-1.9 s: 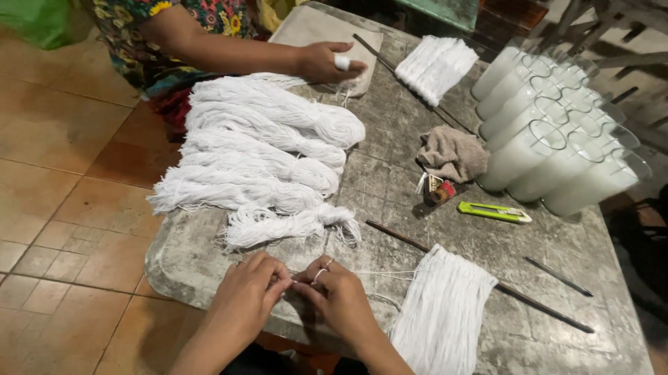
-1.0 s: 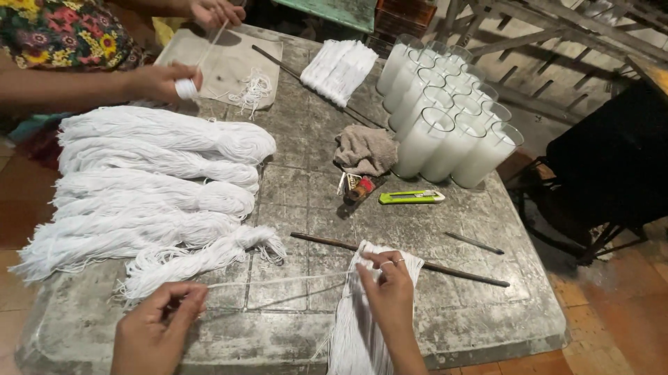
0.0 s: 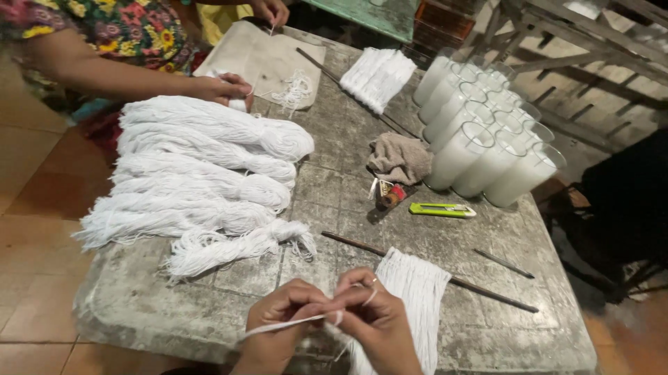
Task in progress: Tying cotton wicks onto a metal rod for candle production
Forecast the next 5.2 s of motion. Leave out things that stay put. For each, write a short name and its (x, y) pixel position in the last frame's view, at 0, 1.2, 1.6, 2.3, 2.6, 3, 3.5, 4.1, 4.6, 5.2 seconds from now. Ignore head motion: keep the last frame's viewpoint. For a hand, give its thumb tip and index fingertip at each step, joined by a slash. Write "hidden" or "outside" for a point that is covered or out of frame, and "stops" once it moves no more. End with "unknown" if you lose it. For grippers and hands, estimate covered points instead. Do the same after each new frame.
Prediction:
loose white cotton wick strands: (326, 317) (333, 296) (326, 298) (321, 301) (322, 293) (322, 300) (331, 304) (334, 298) (327, 290) (331, 264)
left hand: (326, 311)/(321, 311) (331, 301)/(336, 290) (320, 292)/(320, 296) (312, 285)/(313, 292) (308, 283)/(311, 288) (323, 295)/(319, 303) (321, 291)/(332, 277) (328, 312)/(326, 310) (287, 263)/(289, 250) (286, 267)/(285, 258)
right hand: (327, 316)/(329, 310) (341, 297)/(336, 298) (332, 293)/(334, 299) (326, 297)/(326, 303) (327, 300)/(321, 297) (328, 293)/(319, 290) (326, 302)/(319, 305) (359, 270)/(328, 256) (324, 281)/(328, 270) (321, 258)/(321, 249)

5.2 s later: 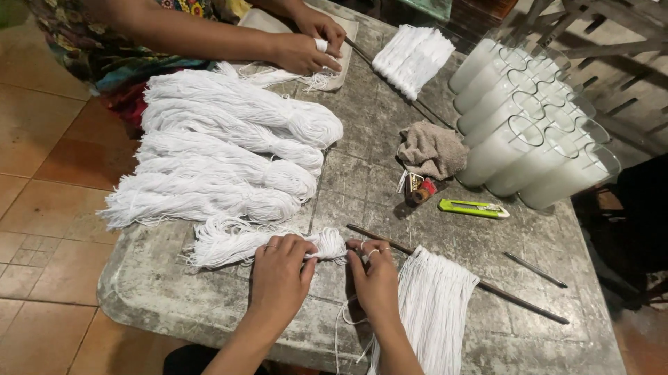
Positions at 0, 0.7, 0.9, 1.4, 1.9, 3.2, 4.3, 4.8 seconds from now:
loose white cotton wick strands: (360, 260) (363, 260) (367, 262) (397, 282) (397, 289) (324, 275) (386, 266) (355, 291)
left hand: (315, 260)/(314, 252) (314, 262)/(314, 253) (314, 262)/(315, 254) (308, 260)/(311, 247) (363, 274)/(385, 268) (263, 280)/(260, 283) (288, 286)/(300, 293) (338, 300)/(334, 291)
right hand: (351, 253)/(351, 243) (348, 259)/(351, 250) (353, 259)/(355, 261) (384, 290)/(384, 290) (386, 311)/(386, 308) (311, 281)/(318, 279) (426, 258)/(432, 261) (358, 293)/(345, 279)

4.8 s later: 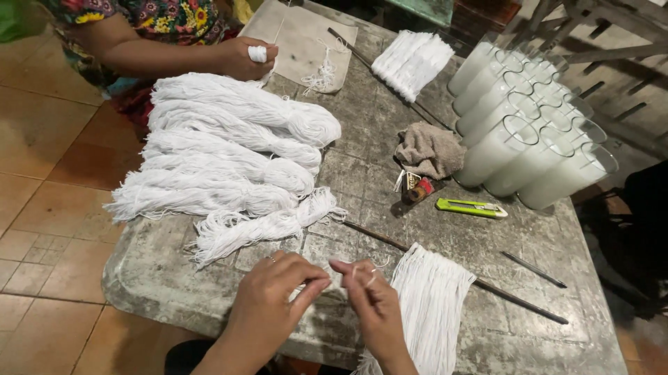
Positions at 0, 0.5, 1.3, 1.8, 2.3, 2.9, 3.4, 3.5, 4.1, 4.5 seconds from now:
loose white cotton wick strands: (344, 277) (340, 292) (346, 293) (355, 290) (352, 289) (344, 286) (339, 284) stops
left hand: (326, 285)/(323, 276) (333, 303)/(334, 306) (330, 300)/(339, 291) (341, 293)/(339, 295) (339, 292)/(345, 286) (328, 282)/(332, 287) (325, 279)/(330, 280) (319, 275)/(331, 279) (329, 281)/(325, 284) (317, 272)/(318, 277)
right hand: (347, 280)/(336, 267) (331, 291)/(326, 284) (349, 295)/(351, 293) (348, 294)/(354, 282) (351, 294)/(364, 281) (351, 284)/(365, 280) (337, 288)/(342, 294) (338, 289)/(343, 294) (344, 292)/(345, 296) (342, 288)/(338, 287)

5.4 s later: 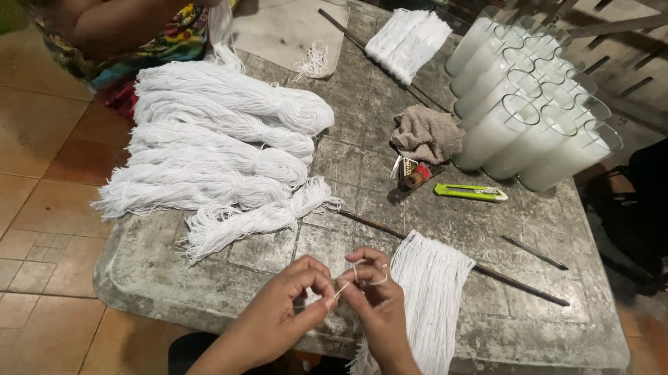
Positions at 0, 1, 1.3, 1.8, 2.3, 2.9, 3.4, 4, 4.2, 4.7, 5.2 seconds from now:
small knotted bundle of white cotton wicks: (261, 218) (261, 218) (261, 218) (249, 218) (252, 228) (247, 229) (248, 212) (256, 212) stops
loose white cotton wick strands: (348, 283) (357, 278) (345, 279) (358, 284) (347, 245) (362, 266) (366, 259) (370, 251) (361, 264) (334, 261) (314, 263)
left hand: (333, 299)/(329, 305) (347, 299)/(328, 274) (341, 293)/(340, 286) (305, 231)/(293, 205) (297, 247)/(294, 237) (293, 248)/(295, 234) (286, 208)/(294, 185) (286, 252)/(301, 241) (267, 250)/(273, 232) (276, 260)/(281, 267) (265, 283)/(258, 274)
right hand: (343, 285)/(342, 282) (396, 257)/(354, 238) (379, 258)/(342, 243) (387, 239)/(376, 252) (334, 242)/(338, 234) (358, 253)/(356, 256) (381, 310)/(386, 304) (445, 245)/(449, 248) (412, 248)/(418, 249) (310, 269)/(321, 268) (310, 266)/(319, 268)

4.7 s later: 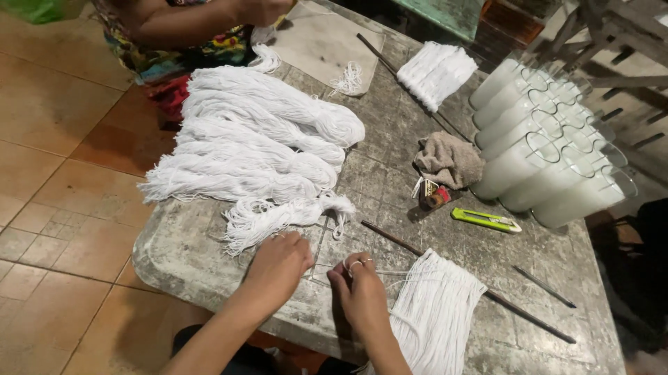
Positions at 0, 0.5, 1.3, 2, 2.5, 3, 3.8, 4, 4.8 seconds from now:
loose white cotton wick strands: (355, 271) (336, 270) (389, 260) (350, 275) (363, 306) (372, 293) (376, 285) (377, 283) (370, 286)
left hand: (300, 263)/(304, 270) (288, 283)/(282, 274) (318, 273)/(326, 289) (336, 281)/(325, 291) (361, 295)/(364, 293) (364, 301)/(362, 300) (369, 287)/(370, 280) (368, 286)/(371, 280) (359, 281)/(361, 278)
right hand: (331, 275)/(341, 276) (332, 272)/(339, 276) (433, 256)/(434, 258) (343, 280)/(341, 273) (366, 316)/(371, 306) (375, 289)/(376, 287) (374, 291)/(375, 289) (379, 284)/(379, 288) (372, 282)/(377, 291)

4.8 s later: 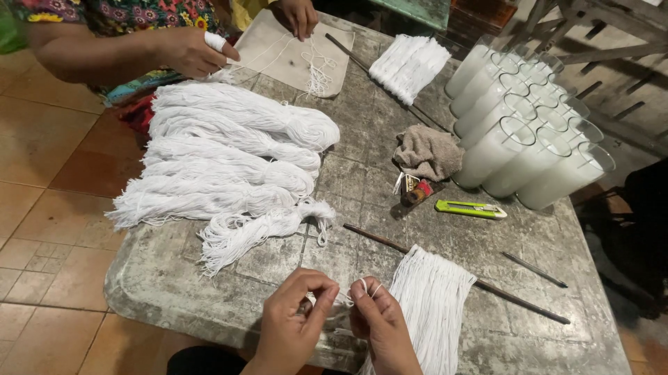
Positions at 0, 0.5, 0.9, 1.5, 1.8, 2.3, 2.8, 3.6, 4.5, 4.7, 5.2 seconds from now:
loose white cotton wick strands: (348, 295) (342, 297) (342, 296) (351, 290) (366, 289) (367, 299) (362, 258) (350, 251) (360, 240) (441, 267) (428, 291)
left hand: (333, 292)/(334, 288) (327, 280)/(321, 273) (322, 278)/(319, 269) (341, 291)/(345, 281) (354, 293)/(363, 278) (323, 282)/(325, 289) (312, 241)/(310, 232) (311, 239)/(309, 232) (311, 240)/(311, 231) (307, 233)/(310, 224) (376, 274)/(398, 261)
right hand: (351, 289)/(357, 298) (345, 297)/(349, 303) (345, 297)/(346, 305) (343, 298)/(348, 302) (378, 281)/(348, 276) (401, 263)/(365, 254) (346, 250)/(348, 248) (337, 240)/(339, 251) (367, 239)/(365, 245) (416, 274)/(428, 287) (410, 284)/(416, 288)

